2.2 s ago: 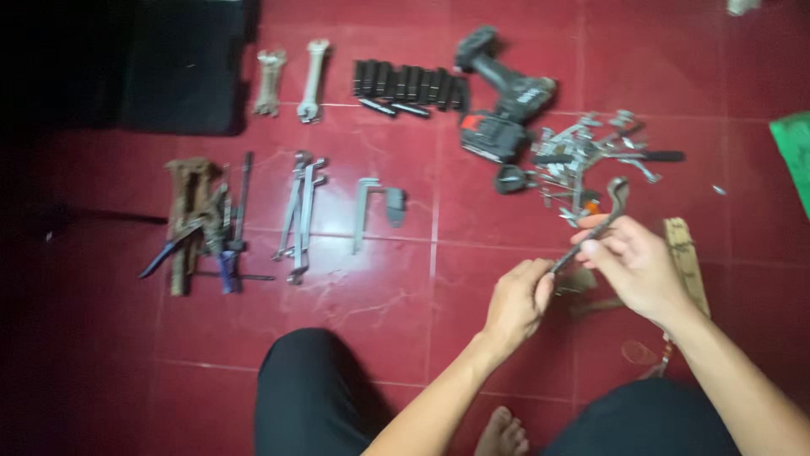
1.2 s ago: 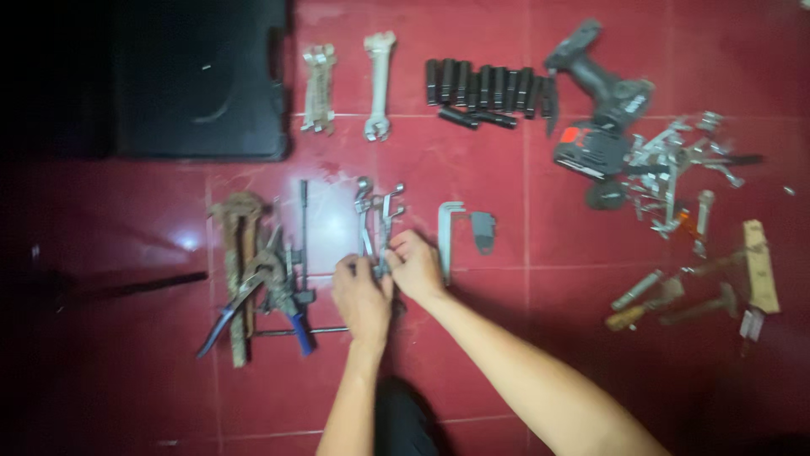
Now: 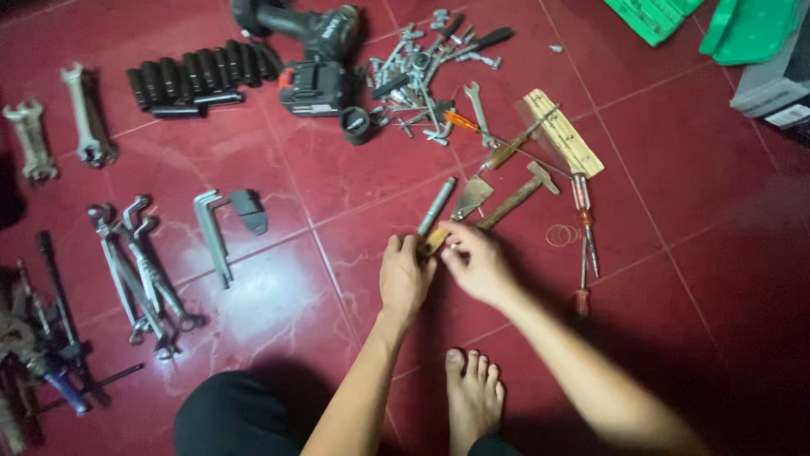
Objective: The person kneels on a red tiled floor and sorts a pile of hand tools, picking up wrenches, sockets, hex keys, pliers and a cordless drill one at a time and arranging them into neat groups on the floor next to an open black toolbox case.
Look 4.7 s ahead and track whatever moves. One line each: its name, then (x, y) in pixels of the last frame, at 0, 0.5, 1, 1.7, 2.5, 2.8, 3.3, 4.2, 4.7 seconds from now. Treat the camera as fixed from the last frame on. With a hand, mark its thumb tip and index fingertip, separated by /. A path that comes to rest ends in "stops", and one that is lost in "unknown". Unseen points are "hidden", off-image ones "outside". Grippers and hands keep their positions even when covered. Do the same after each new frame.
putty knife with yellow handle: (453, 219) (473, 223) (438, 215) (34, 296) outside stops
small metal bit: hidden hidden hidden hidden hidden (459, 194) (479, 184) (202, 264) (146, 239)
left hand: (432, 259)/(420, 239) (456, 262)/(450, 261) (429, 269)/(408, 267) (47, 357)/(22, 366) (126, 342)/(107, 329) (355, 273)/(354, 259) (453, 223)/(447, 212) (217, 268)/(219, 264) (185, 260)/(169, 245)
right hand: (450, 250)/(447, 229) (471, 248)/(470, 238) (431, 256)/(426, 241) (79, 342)/(65, 320) (176, 340)/(167, 337) (380, 270)/(375, 263) (474, 211)/(473, 198) (237, 252)/(232, 245) (176, 230)/(175, 225)

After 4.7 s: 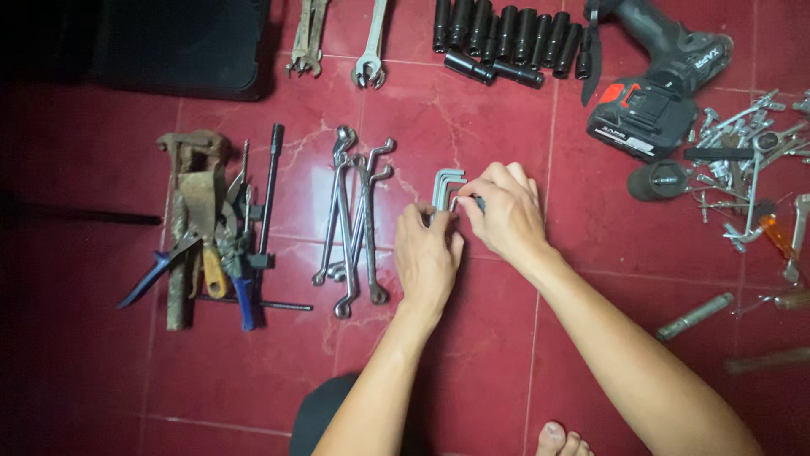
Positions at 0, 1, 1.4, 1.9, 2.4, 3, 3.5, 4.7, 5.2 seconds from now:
small metal bit: (453, 205) hidden hidden (596, 269) stops
short thick hex key: (742, 236) (742, 236) (742, 236) (772, 260) (638, 257) (450, 215) (448, 204) (439, 197) (439, 197)
left hand: (455, 236)/(451, 213) (739, 331)/(761, 302) (744, 344)/(753, 313) (758, 338)/(759, 303) (680, 300)/(673, 283) (451, 231)/(441, 222) (447, 215)/(439, 201) (647, 280)/(666, 248) (734, 270)/(754, 243)
right hand: (462, 201)/(466, 197) (754, 320)/(765, 321) outside outside (703, 285)/(694, 266) (479, 214)/(482, 204) (461, 195)/(464, 187) (674, 250)/(678, 245) (773, 236)/(770, 241)

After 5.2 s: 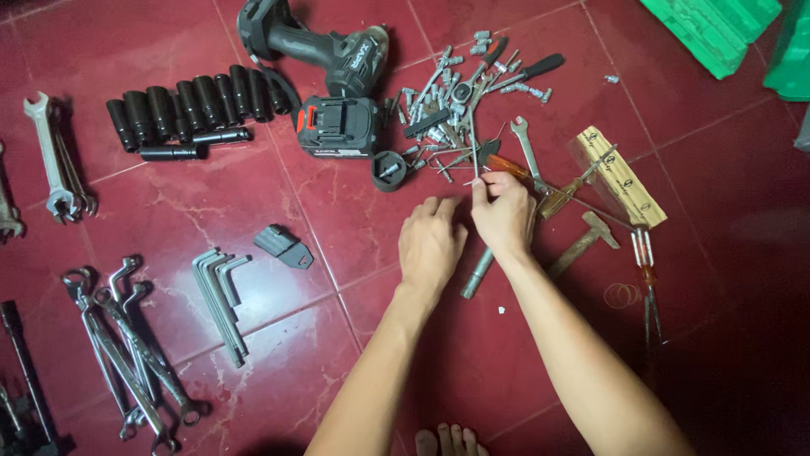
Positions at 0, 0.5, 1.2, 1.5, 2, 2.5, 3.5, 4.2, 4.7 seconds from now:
long thin silver hex key: (475, 155) (470, 161) (303, 335) (279, 324) (234, 297) (232, 316) stops
small thin hex key: hidden hidden hidden hidden hidden hidden (436, 182) (405, 210) (316, 271)
small thin hex key: hidden hidden hidden hidden hidden hidden (433, 181) (388, 226) (276, 316)
small thin hex key: hidden hidden hidden hidden hidden hidden (433, 181) (389, 226) (278, 315)
left hand: (457, 228)/(457, 200) (471, 212)/(468, 184) (221, 321)/(228, 308) (176, 323)/(191, 310) (192, 327)/(194, 309) (269, 299)/(268, 281) (428, 234)/(417, 211) (386, 251)/(386, 239) (288, 310)/(296, 304)
right hand: (479, 181)/(485, 183) (478, 192)/(476, 192) (271, 376)/(259, 372) (231, 352)/(232, 352) (195, 327)/(191, 317) (333, 249)/(333, 241) (444, 186)/(442, 173) (396, 224)/(395, 217) (300, 286)/(297, 276)

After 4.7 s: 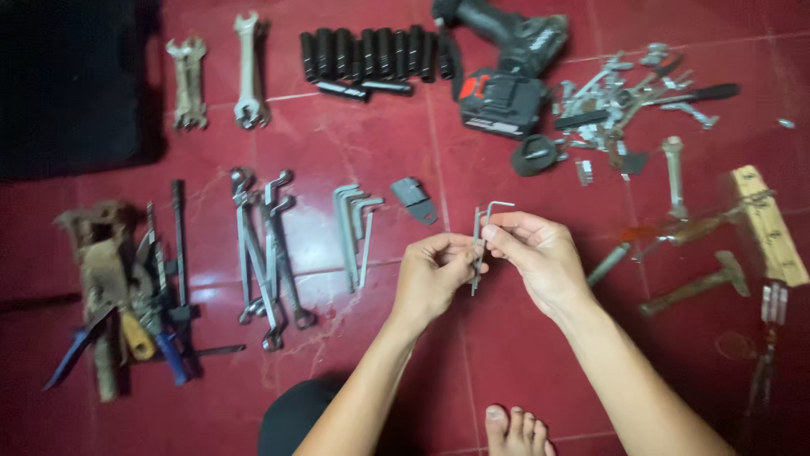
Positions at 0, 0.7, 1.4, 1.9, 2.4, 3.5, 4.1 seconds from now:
small thin hex key: (489, 225) (378, 237) stops
small thin hex key: (477, 250) (345, 225) (382, 244) (382, 241) hidden (377, 242) (377, 242)
small thin hex key: (476, 250) (345, 220) (346, 218) (346, 217) (375, 226) (379, 242) (379, 242)
left hand: (478, 249)/(484, 247) (326, 218)/(325, 213) (366, 235)/(367, 232) (333, 217)/(335, 214) (356, 224)/(355, 215) (445, 230)/(443, 211) (547, 258)/(553, 224)
right hand: (494, 231)/(488, 223) (367, 224)/(369, 222) (371, 249)/(372, 246) (372, 248)/(374, 243) (367, 233)/(366, 220) (450, 232)/(447, 224) (689, 164)/(687, 142)

